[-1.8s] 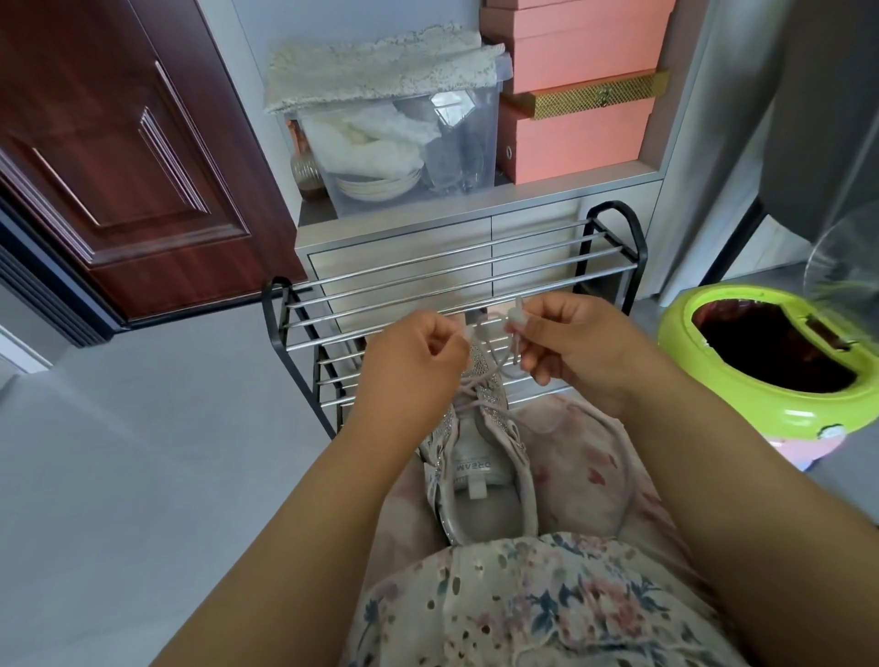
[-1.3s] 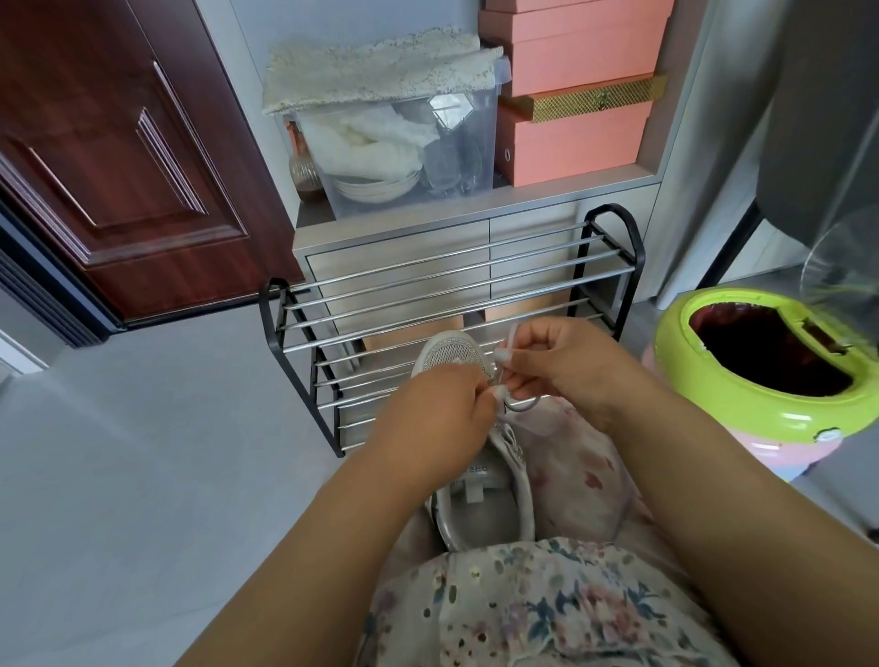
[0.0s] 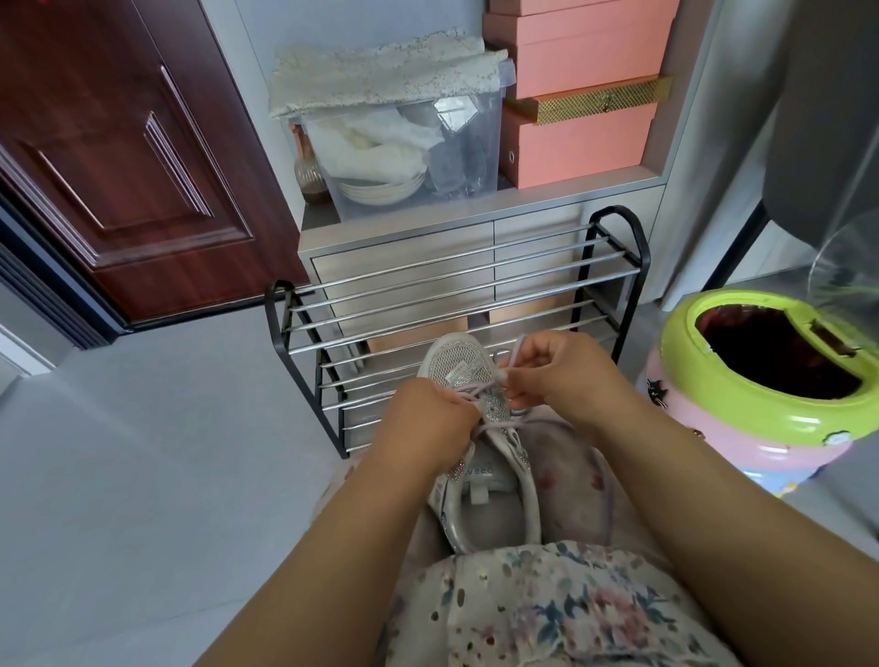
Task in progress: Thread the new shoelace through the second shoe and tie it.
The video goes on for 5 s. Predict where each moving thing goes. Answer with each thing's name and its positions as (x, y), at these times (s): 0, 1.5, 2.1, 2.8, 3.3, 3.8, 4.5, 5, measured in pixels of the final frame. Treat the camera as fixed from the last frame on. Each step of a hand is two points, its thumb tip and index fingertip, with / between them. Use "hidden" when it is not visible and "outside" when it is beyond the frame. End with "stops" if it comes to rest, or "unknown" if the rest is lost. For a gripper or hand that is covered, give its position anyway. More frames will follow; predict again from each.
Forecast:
pale pink shoelace: (494, 396) (496, 389) (487, 396) (497, 396) (480, 401) (499, 401) (496, 403) (477, 402)
left hand: (476, 402)/(485, 423) (474, 414)/(491, 420) (435, 369)/(450, 388) (480, 412)/(479, 421) (365, 420)/(360, 430) (469, 410)/(460, 426) (480, 413)/(477, 426) (384, 422)/(368, 440)
right hand: (495, 380)/(507, 378) (470, 421)/(491, 397) (502, 358)/(507, 375) (526, 335)/(515, 362) (535, 337)/(529, 354) (503, 365)/(523, 362) (525, 325)/(522, 359) (501, 347)/(516, 374)

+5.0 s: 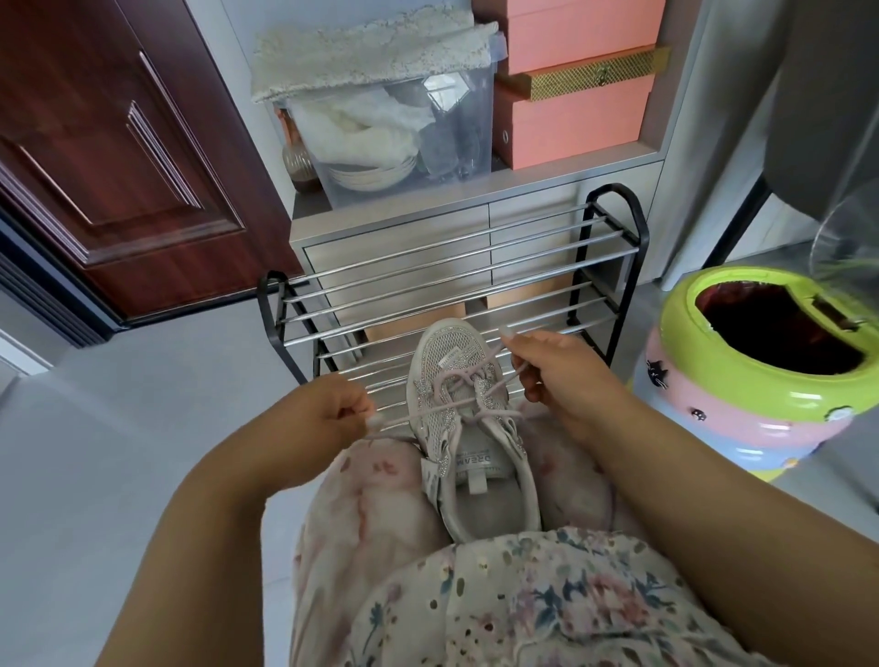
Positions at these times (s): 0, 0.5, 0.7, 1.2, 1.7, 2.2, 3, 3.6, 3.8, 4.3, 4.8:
pale pink shoelace: (474, 389) (475, 389) (489, 389) (481, 390) (468, 392) (465, 394) (455, 386) (420, 357) (412, 363) (403, 385) (411, 392)
left hand: (380, 412)/(364, 431) (442, 388)/(432, 409) (476, 396)/(477, 400) (447, 393)/(438, 414) (386, 417)/(379, 439) (370, 344)/(376, 381) (452, 408)/(457, 408) (434, 363)/(434, 360) (418, 364)/(419, 368) (424, 408)/(420, 400) (437, 416)/(436, 411)
right hand: (497, 332)/(513, 360) (501, 348)/(502, 374) (496, 348)/(500, 374) (497, 354)/(505, 373) (486, 372)/(504, 382) (470, 367)/(508, 378) (456, 304)/(440, 321) (432, 377)/(443, 385) (428, 389)/(446, 389) (444, 449)/(459, 424) (439, 452)/(448, 416)

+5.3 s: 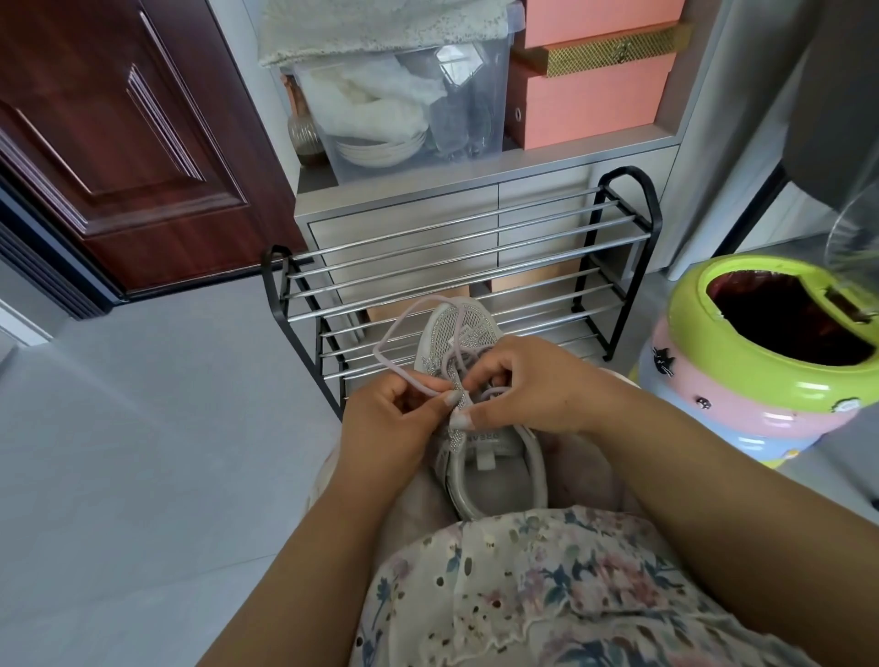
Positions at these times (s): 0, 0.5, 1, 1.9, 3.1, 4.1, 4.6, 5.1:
pale pink shoelace: (429, 369) (441, 369) (444, 370) (473, 378) (472, 380) (503, 345) (495, 330) (507, 339)
left hand: (454, 392)/(454, 386) (452, 384)/(458, 387) (419, 363)/(439, 380) (393, 349)/(402, 371) (447, 387)/(444, 376) (479, 349)/(491, 347) (489, 281)/(505, 301) (499, 330)/(486, 381)
right hand: (445, 420)/(455, 395) (482, 414)/(462, 405) (472, 375)/(481, 379) (514, 324)/(527, 347) (474, 420)/(505, 422) (567, 219)/(560, 245) (500, 310)/(503, 325) (511, 333)/(510, 336)

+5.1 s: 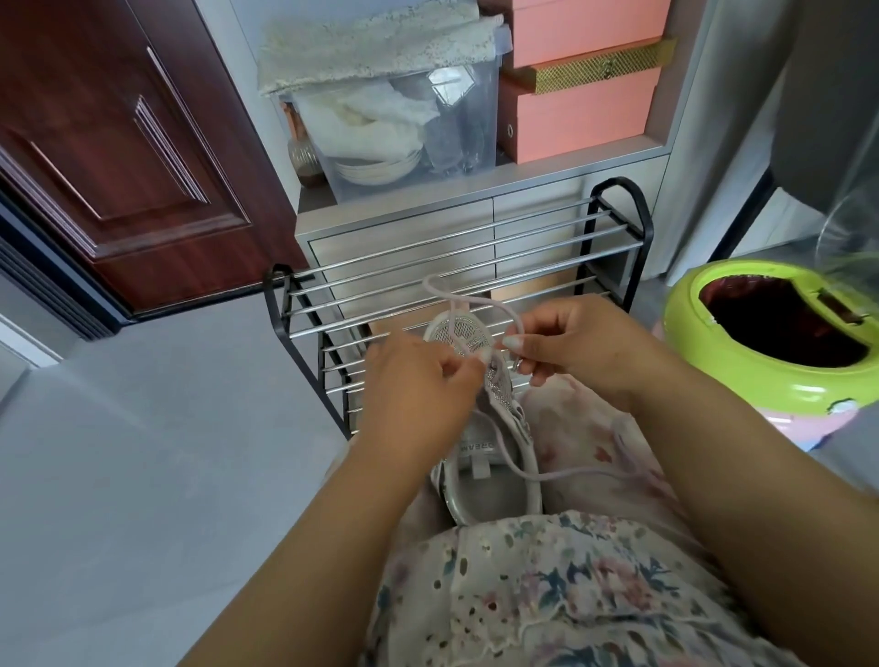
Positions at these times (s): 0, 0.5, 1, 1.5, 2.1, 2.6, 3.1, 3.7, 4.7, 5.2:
pale pink shoelace: (497, 351) (484, 360) (481, 362) (481, 363) (486, 364) (478, 385) (496, 378) (465, 381) (483, 385) (479, 385)
left hand: (488, 342)/(477, 392) (495, 415)/(500, 411) (498, 414)/(502, 406) (482, 395)/(500, 398) (475, 375)/(489, 404) (337, 349)/(358, 350) (491, 375)/(488, 403) (331, 326)/(347, 350) (481, 402)/(448, 423) (476, 410)/(460, 421)
right hand: (500, 344)/(499, 347) (495, 375)/(511, 370) (490, 388)/(506, 383) (473, 419)/(487, 388) (514, 414)/(502, 387) (514, 413)/(520, 375) (508, 417)/(517, 372) (502, 368)/(502, 359) (489, 374)/(503, 374) (483, 368)/(490, 362)

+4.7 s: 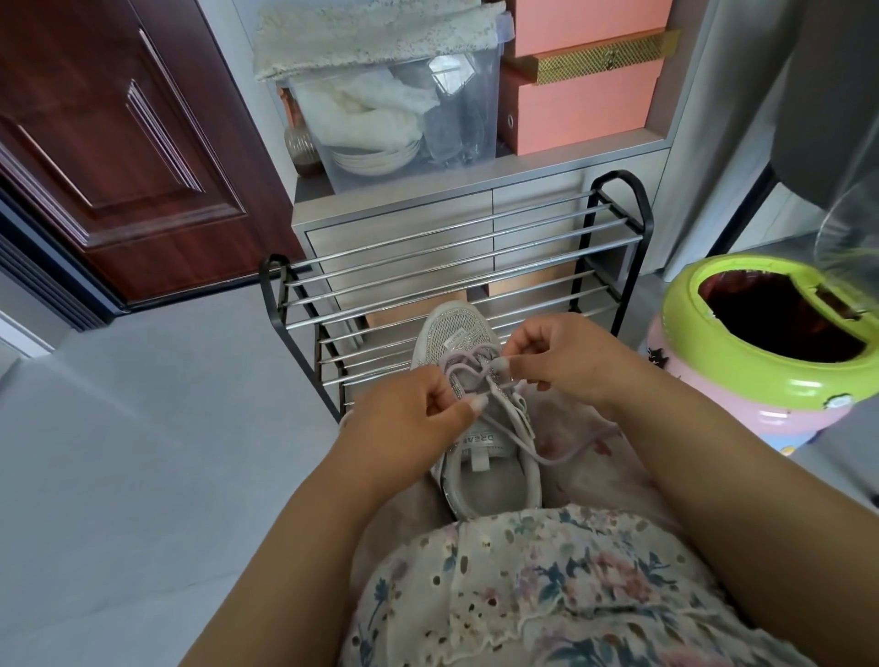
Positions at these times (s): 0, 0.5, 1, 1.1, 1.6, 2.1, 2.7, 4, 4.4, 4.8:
pale pink shoelace: (483, 377) (480, 377) (472, 374) (467, 372) (427, 342) (454, 358) (438, 373) (442, 382) (451, 381) (463, 388)
left hand: (482, 393)/(448, 415) (477, 402)/(461, 413) (443, 360)/(448, 366) (422, 339)/(431, 341) (407, 287)/(416, 267) (444, 366)/(441, 374) (453, 394)/(449, 384) (487, 422)/(459, 406) (462, 438)/(462, 405) (425, 427)/(428, 395)
right hand: (490, 366)/(504, 366) (484, 360)/(491, 354) (482, 349)/(499, 354) (474, 354)/(493, 363) (424, 364)/(441, 378) (443, 338)/(455, 361) (450, 433)/(477, 417) (458, 416)/(452, 414) (472, 399)/(474, 399) (496, 383)/(495, 380)

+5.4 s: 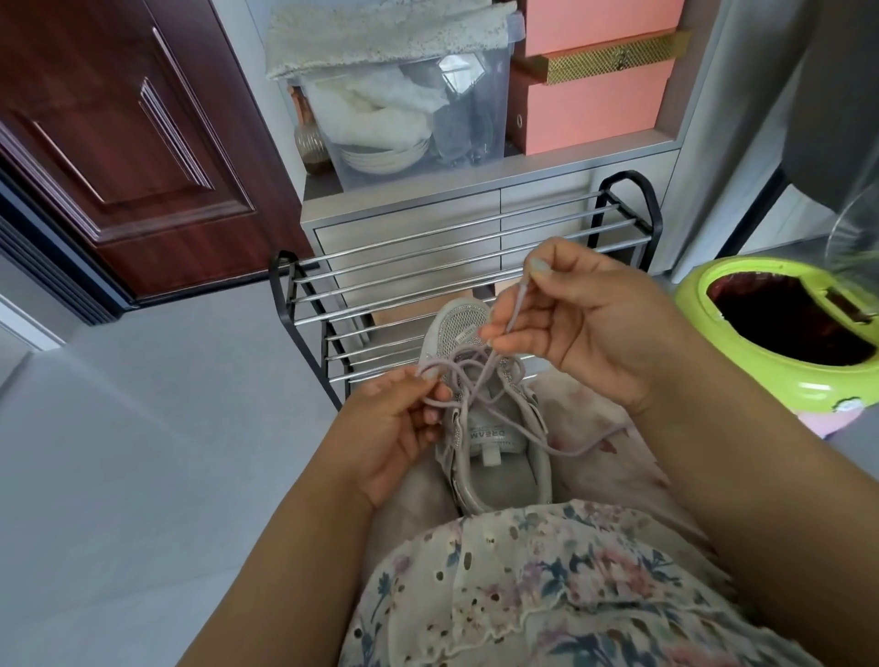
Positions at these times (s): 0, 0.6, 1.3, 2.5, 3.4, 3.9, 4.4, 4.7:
white mesh sneaker: (481, 410) (481, 410) (481, 410) (481, 410) (481, 410) (502, 397) stops
pale pink shoelace: (481, 378) (463, 384) (505, 388) (508, 348) (493, 338) (496, 360) (491, 356) (489, 357)
left hand: (442, 375)/(451, 376) (437, 363)/(444, 357) (471, 394)/(480, 378) (480, 364)/(486, 365) (473, 290)/(494, 310) (524, 376)/(522, 415) (512, 397)/(526, 406) (515, 399)/(526, 404)
right hand: (523, 270)/(533, 283) (474, 404)/(493, 408) (579, 333)/(589, 357) (549, 250)/(543, 286) (499, 357)/(511, 364) (507, 357)/(504, 352) (512, 375)/(519, 366) (508, 382)/(520, 377)

